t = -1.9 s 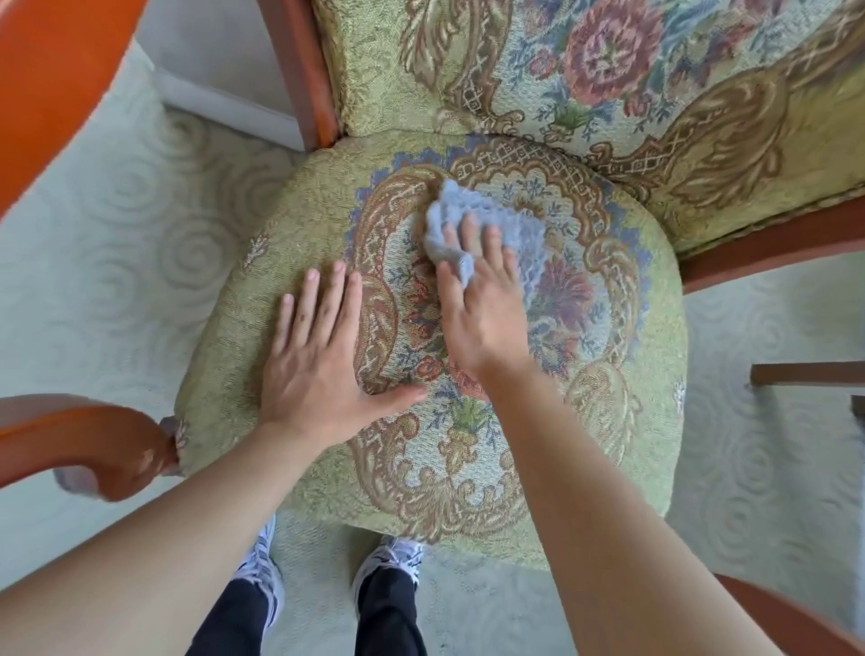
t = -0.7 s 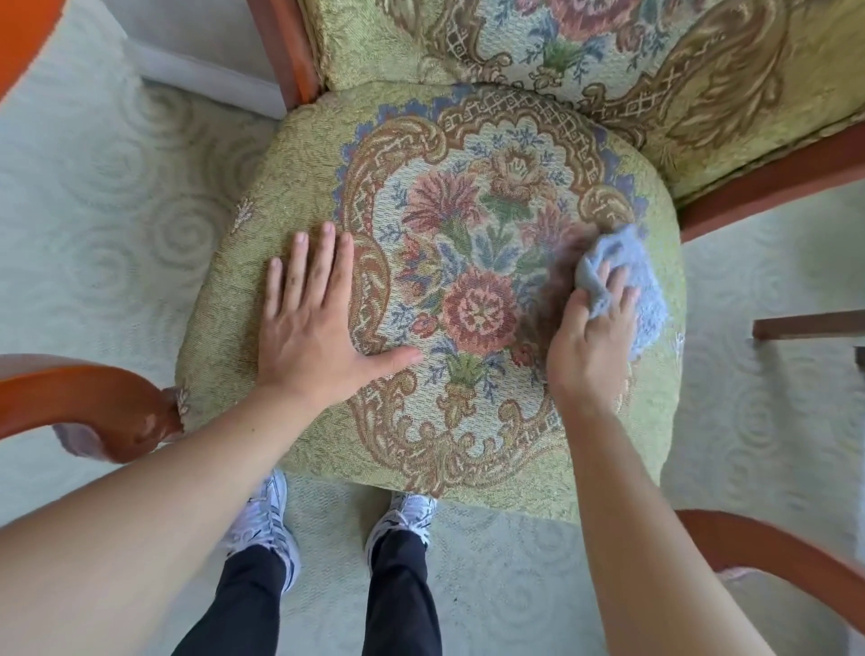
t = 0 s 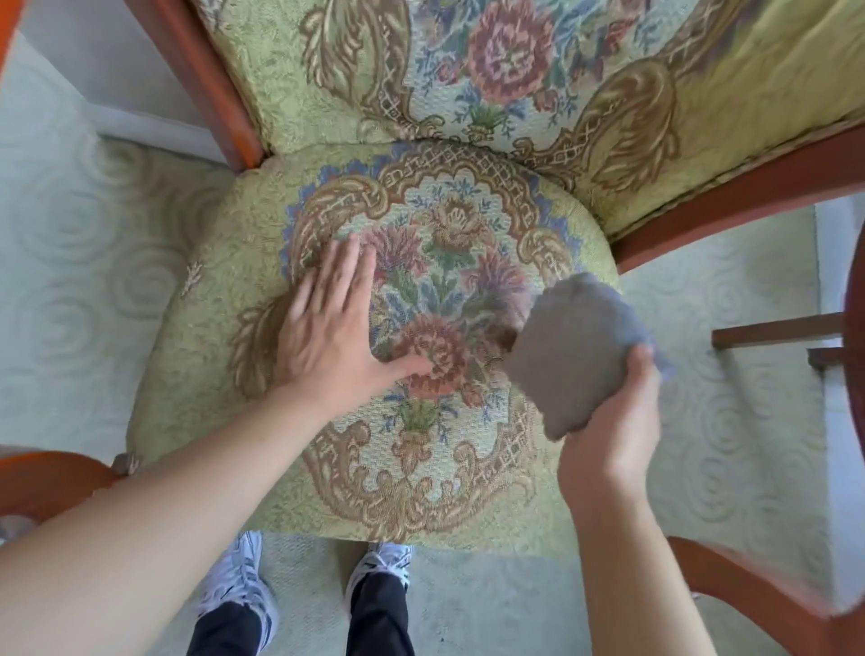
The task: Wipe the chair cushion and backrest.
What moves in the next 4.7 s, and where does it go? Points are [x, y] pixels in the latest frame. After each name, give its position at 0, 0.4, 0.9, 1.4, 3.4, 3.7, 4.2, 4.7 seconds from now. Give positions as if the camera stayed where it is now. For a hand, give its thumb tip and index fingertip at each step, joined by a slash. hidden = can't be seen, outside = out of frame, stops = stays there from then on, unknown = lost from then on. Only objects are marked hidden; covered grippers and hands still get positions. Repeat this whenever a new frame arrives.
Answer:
gray cleaning rag: [578, 352] [544, 259] [486, 331] [518, 320] hidden outside hidden outside
left hand: [439, 359]/[363, 242] [443, 343]/[373, 226] [442, 341]/[373, 222] [441, 341]/[373, 223] outside outside outside outside
right hand: [639, 340]/[591, 337] [507, 250]/[521, 225] [478, 354]/[456, 328] [505, 325]/[508, 303] unknown

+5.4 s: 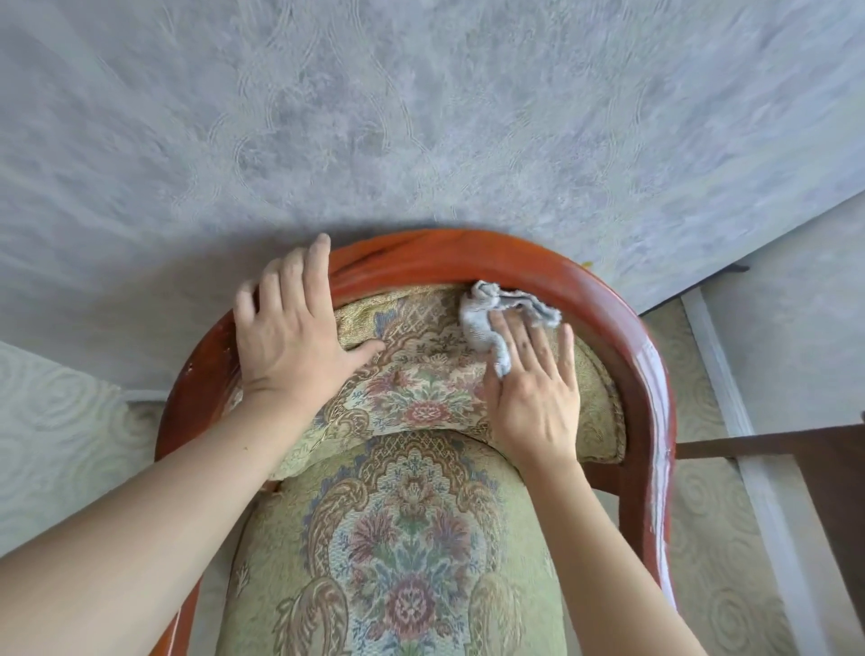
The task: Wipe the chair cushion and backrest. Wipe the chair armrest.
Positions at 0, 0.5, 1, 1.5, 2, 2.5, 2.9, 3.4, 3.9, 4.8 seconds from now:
gray cleaning rag: [503, 321] [445, 314] [681, 337] [484, 254] [464, 240] [259, 322] [267, 305] [251, 314] [189, 411] [186, 583]
left hand: [377, 346]/[304, 239] [375, 345]/[306, 242] [378, 349]/[305, 242] [376, 340]/[306, 242] [341, 379]/[238, 254] [228, 486]/[163, 463] [212, 474]/[171, 480] [215, 469]/[174, 469] [219, 472]/[176, 473] outside
right hand: [492, 359]/[502, 312] [441, 337]/[414, 324] [660, 331]/[650, 328] [427, 281]/[440, 224] [478, 246]/[438, 294] [228, 373]/[207, 318] [227, 346]/[221, 295] [235, 365]/[224, 317] [203, 473]/[183, 416] [206, 550]/[204, 600]

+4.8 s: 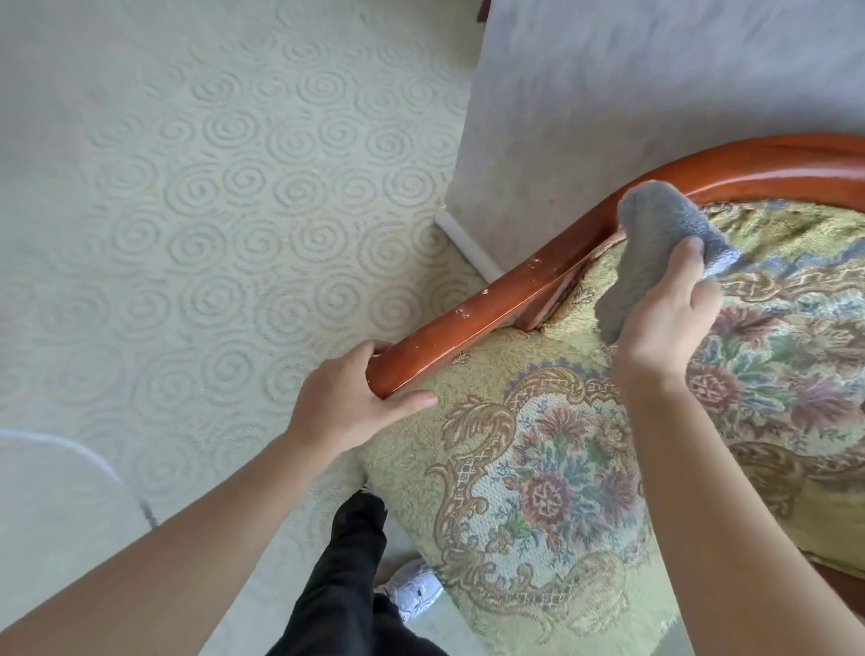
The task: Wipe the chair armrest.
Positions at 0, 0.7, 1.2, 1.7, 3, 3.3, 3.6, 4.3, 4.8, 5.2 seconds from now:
gray cleaning rag: [655, 250] [555, 262] [440, 331] [515, 266] [396, 361] [443, 322] [408, 348] [516, 275] [676, 182] [580, 232]
left hand: [438, 396]/[398, 350] [431, 389]/[392, 360] [427, 393]/[393, 367] [415, 378]/[392, 367] [376, 438]/[356, 396] [377, 423]/[353, 413] [373, 419]/[336, 424] [442, 371]/[394, 371] [533, 327]/[469, 310] [531, 327]/[473, 310]
right hand: [694, 239]/[661, 268] [528, 279]/[528, 247] [427, 351]/[407, 312] [478, 268]/[497, 258] [373, 360]/[356, 359] [404, 318]/[413, 297] [363, 369]/[359, 355] [488, 283]/[473, 272] [627, 197]/[633, 159] [536, 252]/[532, 227]

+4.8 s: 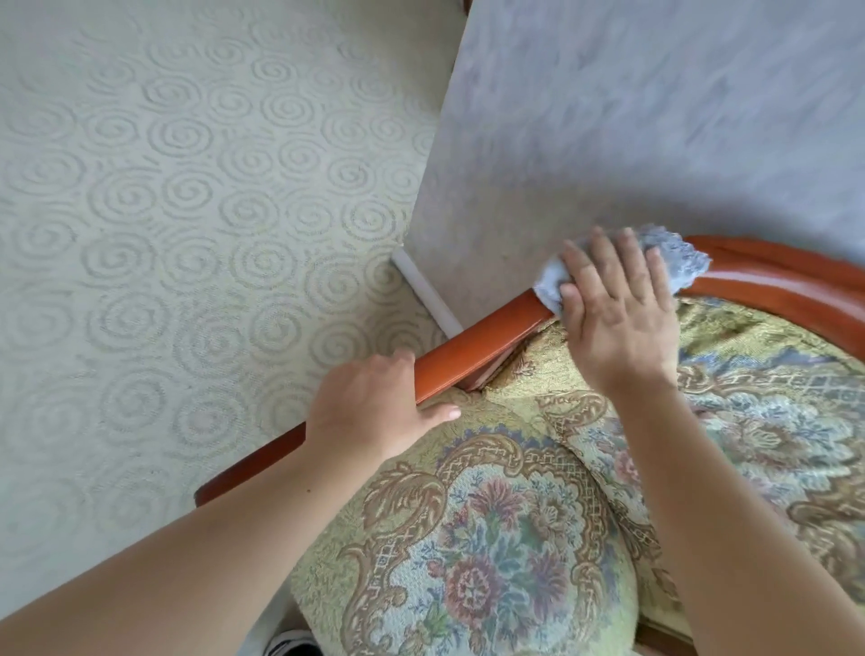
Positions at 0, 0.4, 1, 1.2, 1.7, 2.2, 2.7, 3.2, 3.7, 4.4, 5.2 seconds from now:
gray cleaning rag: [622, 271] [524, 308] [714, 265] [732, 264] [519, 310] [632, 264] [593, 268] outside outside outside outside
left hand: [466, 410]/[398, 381] [463, 409]/[402, 382] [455, 388]/[406, 382] [455, 388]/[407, 383] [459, 394]/[414, 382] [453, 385]/[413, 374] [453, 386]/[415, 376] [458, 386]/[411, 377] [827, 402]/[814, 354] outside outside
right hand: [572, 280]/[582, 239] [476, 326]/[476, 295] [679, 242]/[705, 209] [689, 226]/[705, 219] [476, 312]/[496, 301] [568, 244]/[578, 259] [538, 258]/[556, 268] outside outside outside outside

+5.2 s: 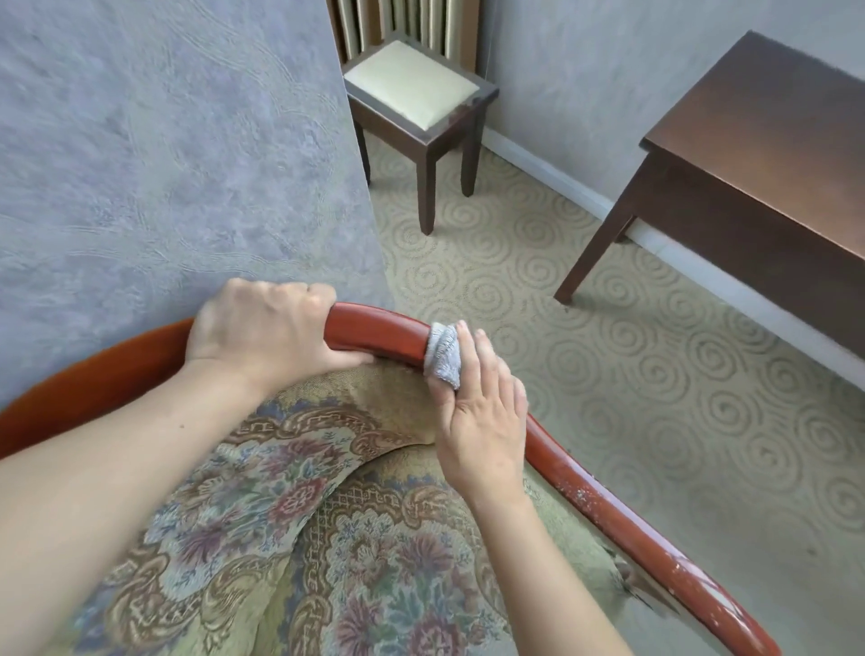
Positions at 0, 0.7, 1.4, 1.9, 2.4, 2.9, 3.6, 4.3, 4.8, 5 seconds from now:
gray cleaning rag: [453, 358] [423, 341] [388, 328] [552, 460] [404, 348] [585, 485] [758, 623] [585, 471] [703, 576] [589, 480]
left hand: [375, 362]/[311, 328] [378, 352]/[305, 327] [374, 326]/[315, 318] [376, 368]/[302, 335] [380, 361]/[301, 333] [350, 363]/[317, 303] [557, 492]/[523, 421] [556, 482]/[521, 428] [548, 488]/[521, 422] [552, 481]/[523, 423]
right hand: [437, 378]/[461, 330] [399, 358]/[420, 307] [352, 327]/[366, 283] [543, 467]/[568, 430] [417, 355]/[434, 311] [615, 477]/[602, 448] [742, 635]/[726, 571] [566, 473]/[580, 428] [670, 554]/[660, 516] [555, 460]/[567, 435]

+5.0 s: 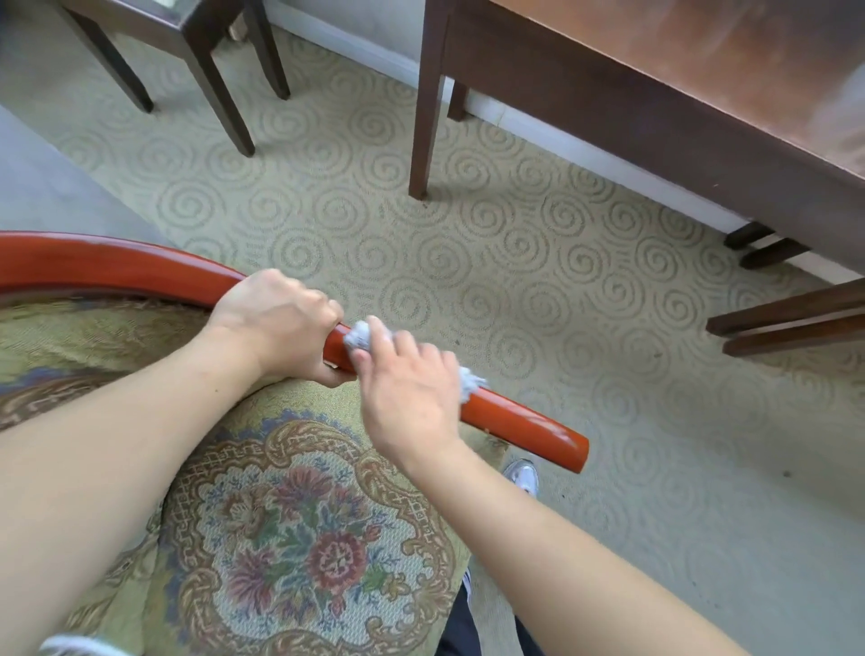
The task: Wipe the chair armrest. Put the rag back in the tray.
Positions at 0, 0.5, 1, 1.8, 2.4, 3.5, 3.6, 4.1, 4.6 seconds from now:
gray cleaning rag: [403, 358] [536, 420] [386, 352] [379, 342] [564, 407] hidden hidden outside outside
left hand: [361, 372]/[330, 324] [366, 378]/[330, 324] [355, 355]/[313, 330] [353, 362]/[317, 334] [359, 388]/[317, 337] unknown
right hand: [359, 350]/[376, 321] [550, 414]/[537, 420] [375, 350]/[388, 340] [359, 320]/[372, 343] [568, 393]/[579, 424] unknown

